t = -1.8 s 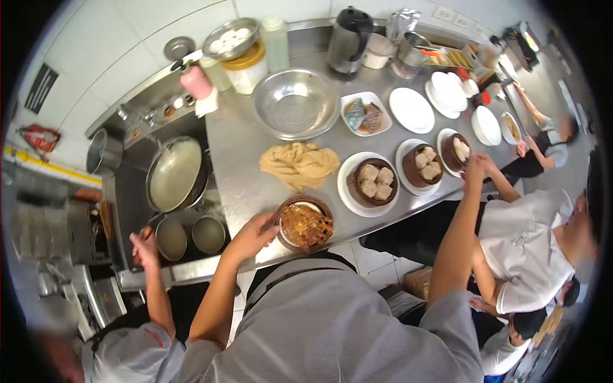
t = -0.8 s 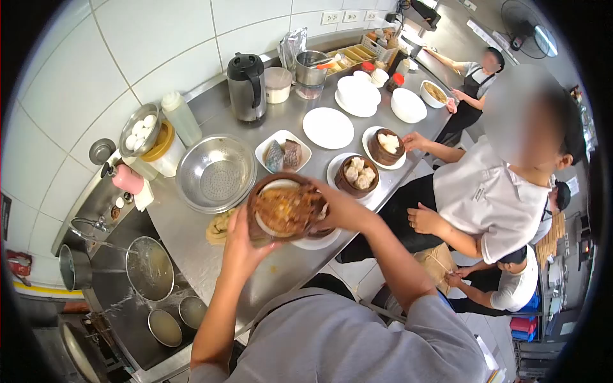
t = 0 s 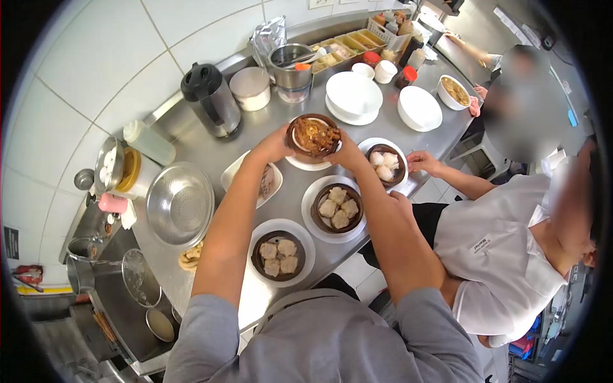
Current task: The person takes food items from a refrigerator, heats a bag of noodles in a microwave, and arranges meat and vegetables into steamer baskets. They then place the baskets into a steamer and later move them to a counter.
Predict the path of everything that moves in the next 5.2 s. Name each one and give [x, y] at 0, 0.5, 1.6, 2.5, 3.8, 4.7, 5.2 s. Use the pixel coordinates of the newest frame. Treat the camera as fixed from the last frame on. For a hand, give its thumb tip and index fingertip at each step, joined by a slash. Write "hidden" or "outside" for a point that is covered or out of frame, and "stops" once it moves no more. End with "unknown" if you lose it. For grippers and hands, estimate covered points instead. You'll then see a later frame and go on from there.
left hand: [294, 153]/[295, 123] [240, 221]/[239, 202] [258, 299]/[260, 287] [272, 291]/[270, 281] [426, 316]/[425, 312] [430, 273]/[427, 270] [430, 255]/[427, 254]
right hand: [325, 155]/[335, 127] [334, 249]/[333, 236] [309, 272]/[305, 255] [319, 271]/[319, 257] [440, 344]/[444, 336] [458, 347]/[460, 346] [455, 348]/[457, 347]

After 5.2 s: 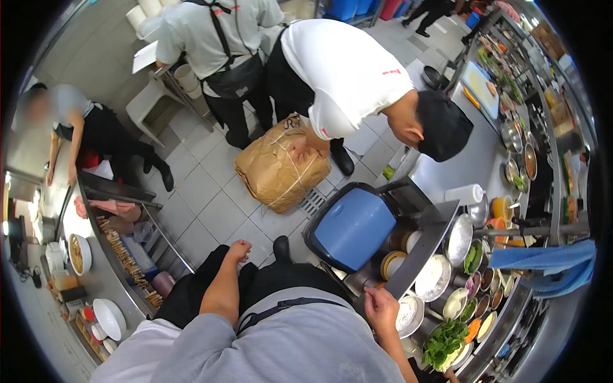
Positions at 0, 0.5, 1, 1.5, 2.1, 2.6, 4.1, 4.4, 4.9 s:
left hand: [251, 242]/[250, 244] [241, 235]/[240, 235] [211, 220]/[211, 222] [199, 180]/[200, 183] [206, 154]/[208, 154] [238, 95]/[243, 96] [289, 46]/[293, 48] [290, 38]/[294, 40] [293, 29]/[296, 29]
right hand: [368, 292]/[368, 290] [371, 276]/[375, 261] [335, 256]/[338, 242] [295, 197]/[301, 194] [301, 213]/[301, 217] [293, 194]/[294, 198] [275, 171]/[274, 176] [284, 151]/[284, 157] [303, 49]/[316, 50]

